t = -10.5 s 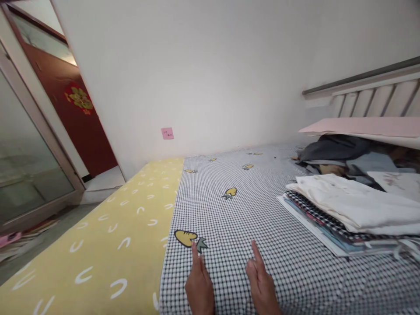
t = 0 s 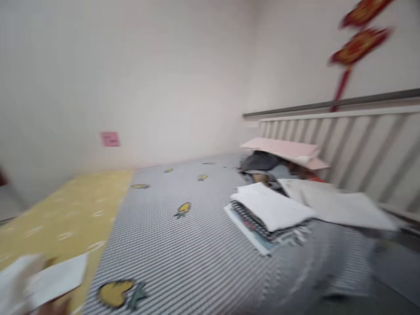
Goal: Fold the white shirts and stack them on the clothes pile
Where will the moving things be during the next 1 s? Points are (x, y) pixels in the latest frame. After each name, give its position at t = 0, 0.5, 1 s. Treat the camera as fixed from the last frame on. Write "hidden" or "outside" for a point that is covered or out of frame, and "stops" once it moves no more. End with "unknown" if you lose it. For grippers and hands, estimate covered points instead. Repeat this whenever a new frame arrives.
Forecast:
white shirt: (272, 206) (270, 202) (207, 211)

